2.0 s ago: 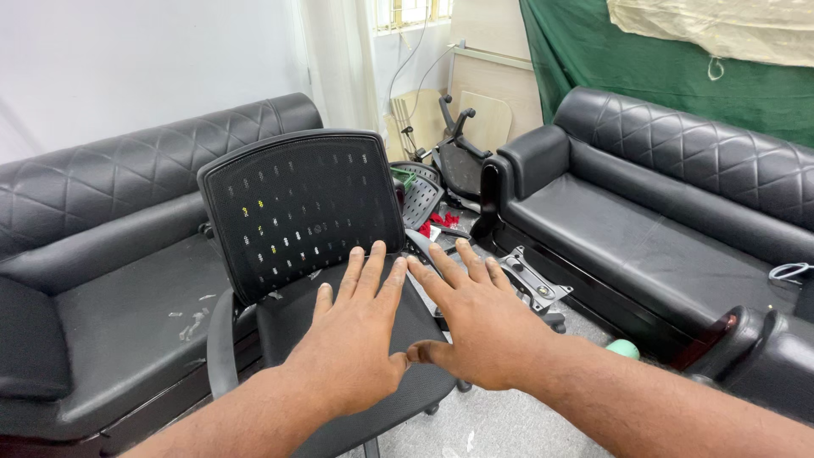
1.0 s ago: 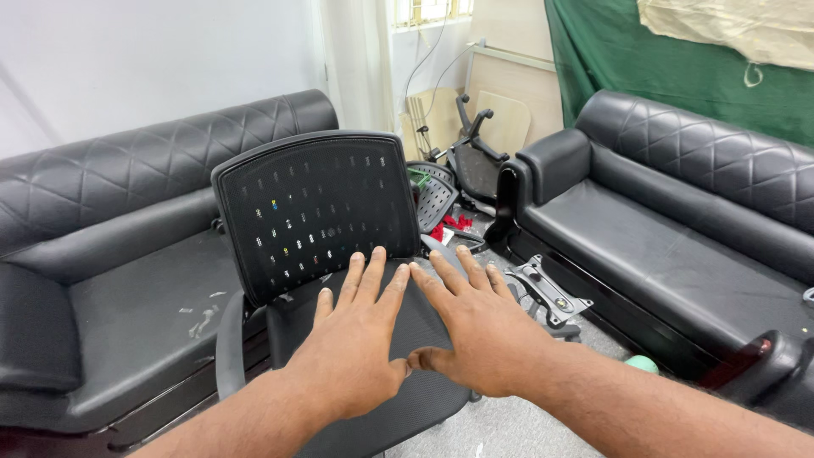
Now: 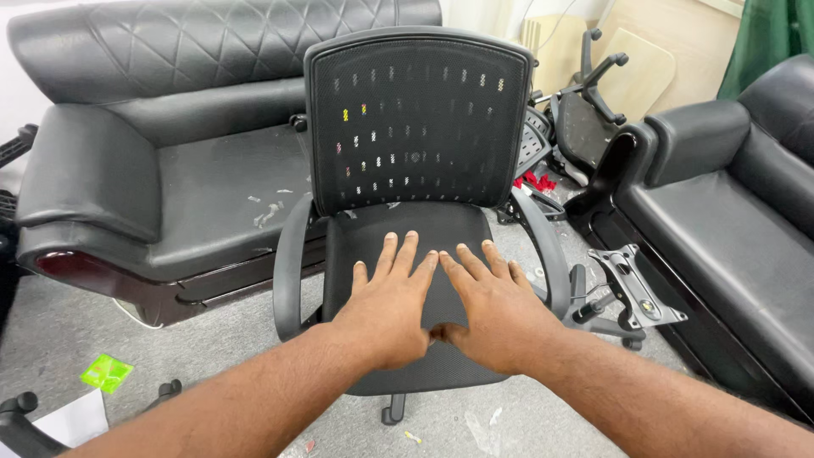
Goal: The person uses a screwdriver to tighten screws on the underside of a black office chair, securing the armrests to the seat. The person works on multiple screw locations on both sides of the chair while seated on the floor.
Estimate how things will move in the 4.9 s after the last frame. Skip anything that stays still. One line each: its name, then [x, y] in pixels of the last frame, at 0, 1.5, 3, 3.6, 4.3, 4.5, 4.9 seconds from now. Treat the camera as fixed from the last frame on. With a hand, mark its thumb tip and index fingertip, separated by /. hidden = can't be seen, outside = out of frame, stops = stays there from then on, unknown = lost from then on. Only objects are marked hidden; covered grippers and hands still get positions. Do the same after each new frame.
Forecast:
black office chair: [410, 210] [412, 364] outside [402, 454] outside outside [428, 440]
left hand: [423, 342]/[429, 254] outside/[451, 406] outside outside/[499, 457] outside outside outside
right hand: [439, 340]/[446, 256] outside/[488, 405] outside/[516, 437] outside/[552, 445] outside outside outside

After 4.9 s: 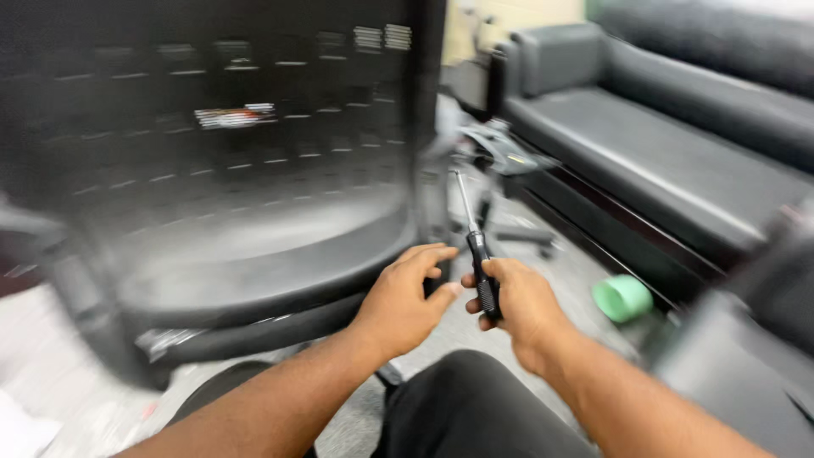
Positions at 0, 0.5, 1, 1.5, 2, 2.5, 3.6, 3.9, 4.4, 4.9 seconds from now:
black office chair: [242, 191] [266, 206] [276, 171] [278, 165] [276, 164] [274, 171] [265, 166] stops
black-handled screwdriver: [477, 246] [279, 299] [283, 275] [239, 293] [251, 310] [223, 305] [190, 295] [194, 295] [182, 302] [182, 302]
left hand: [457, 288]/[450, 252] [106, 297]/[18, 287] [137, 282]/[17, 272] [156, 278]/[110, 292] [163, 254]/[138, 244] [161, 261]/[136, 250] [120, 244]/[115, 247] [76, 241]/[123, 243] [66, 243]/[117, 243] [137, 238]/[83, 253]
right hand: [496, 263]/[480, 270] [286, 312]/[279, 327] [276, 294]/[283, 306] [241, 302]/[252, 331] [247, 330]/[264, 322] [223, 343]/[241, 287] [179, 308]/[205, 280] [209, 281]/[208, 305] [170, 319]/[192, 291] [189, 291]/[190, 308]

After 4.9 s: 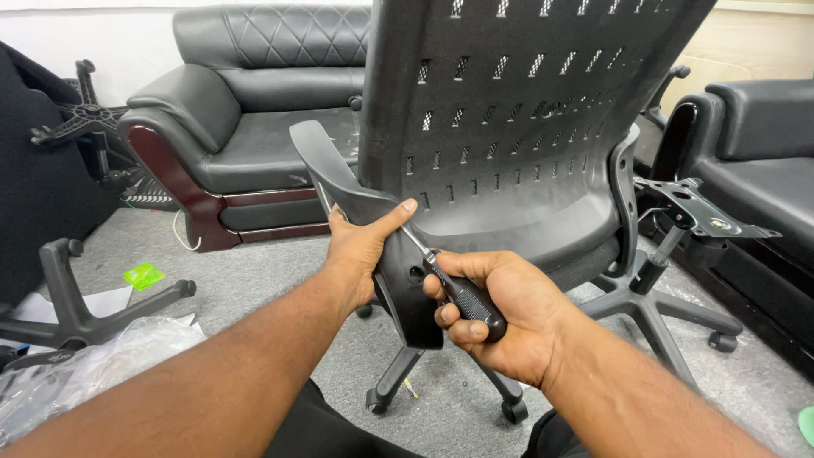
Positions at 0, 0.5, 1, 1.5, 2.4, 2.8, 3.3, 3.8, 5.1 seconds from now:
black-handled screwdriver: [436, 265] [443, 248] [448, 260] [444, 260] [439, 268] [441, 256] [438, 254] [437, 256] [433, 281]
left hand: [409, 206]/[353, 205] [416, 206]/[397, 220] [423, 202]/[400, 211] [418, 203]/[388, 218] [418, 206]/[394, 224] [415, 206]/[383, 227] [413, 201]/[405, 215] stops
right hand: [446, 258]/[438, 272] [464, 233]/[445, 247] [466, 261]/[449, 274] [460, 257]/[449, 260] [435, 274]/[442, 256] [451, 251]/[439, 263] [486, 243]/[451, 269] [516, 244]/[458, 273] [454, 287]/[426, 313]

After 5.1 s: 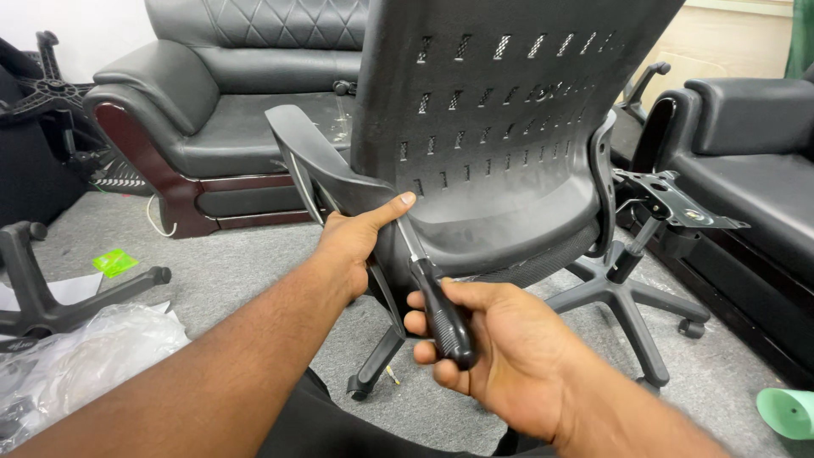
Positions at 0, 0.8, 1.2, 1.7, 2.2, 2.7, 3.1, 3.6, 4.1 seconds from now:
black-handled screwdriver: [424, 271] [426, 277] [432, 283] [434, 283] [438, 276] [438, 272] [451, 255] stops
left hand: [409, 197]/[393, 203] [406, 210]/[394, 224] [408, 208]/[381, 222] [407, 209]/[371, 222] [410, 208]/[384, 218] [411, 204]/[395, 209] [412, 204]/[379, 215] stops
right hand: [445, 277]/[416, 304] [458, 273]/[422, 297] [455, 275]/[420, 291] [476, 263]/[439, 299] [458, 271]/[416, 303] [482, 270]/[439, 304] [519, 259]/[470, 272] [483, 270]/[464, 288] [488, 277]/[476, 275]

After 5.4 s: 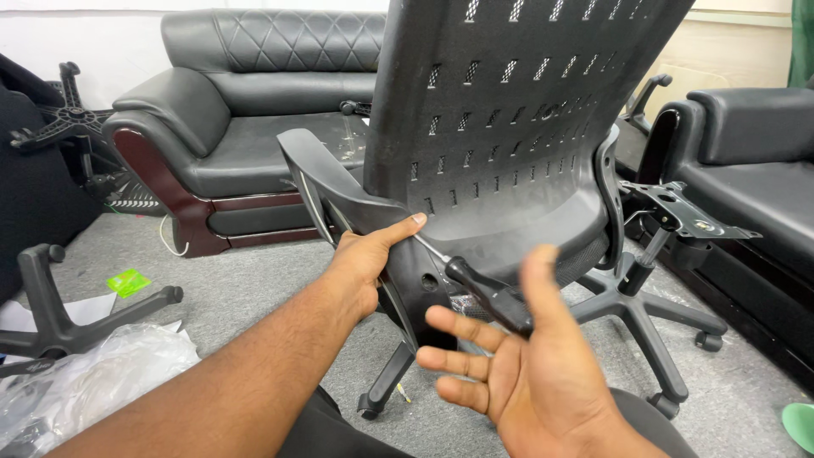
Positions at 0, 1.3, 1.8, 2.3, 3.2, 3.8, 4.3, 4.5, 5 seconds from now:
right hand: [519, 274]/[486, 299] [500, 270]/[478, 294] [497, 266]/[493, 278] [524, 263]/[499, 279] [515, 264]/[496, 290] [501, 278]/[488, 288] [520, 274]/[492, 292] [511, 274]/[500, 287] [501, 280]/[485, 296]

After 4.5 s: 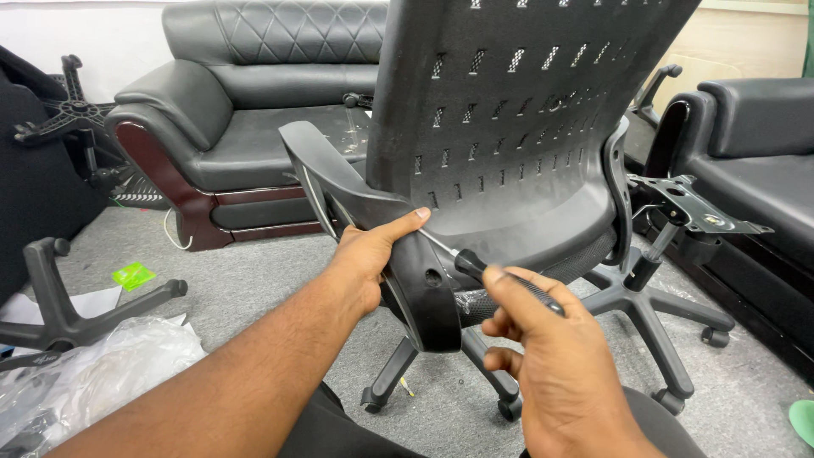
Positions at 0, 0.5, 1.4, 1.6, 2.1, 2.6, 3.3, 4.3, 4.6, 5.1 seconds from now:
black-handled screwdriver: [468, 263] [465, 264] [461, 265] [461, 264] [451, 269] [467, 264] [454, 278] [458, 267] [450, 268] [449, 264]
left hand: [425, 215]/[390, 226] [426, 213]/[384, 225] [425, 213]/[383, 226] [425, 211]/[386, 225] [421, 213]/[386, 228] [411, 199]/[390, 219] [415, 216]/[380, 222] stops
right hand: [514, 268]/[503, 282] [504, 275]/[487, 291] [495, 271]/[489, 281] [509, 269]/[481, 282] [496, 268]/[478, 283] [520, 267]/[497, 269] [503, 286]/[466, 319] [531, 269]/[479, 288] [458, 301]/[465, 272] [484, 276]/[471, 270]

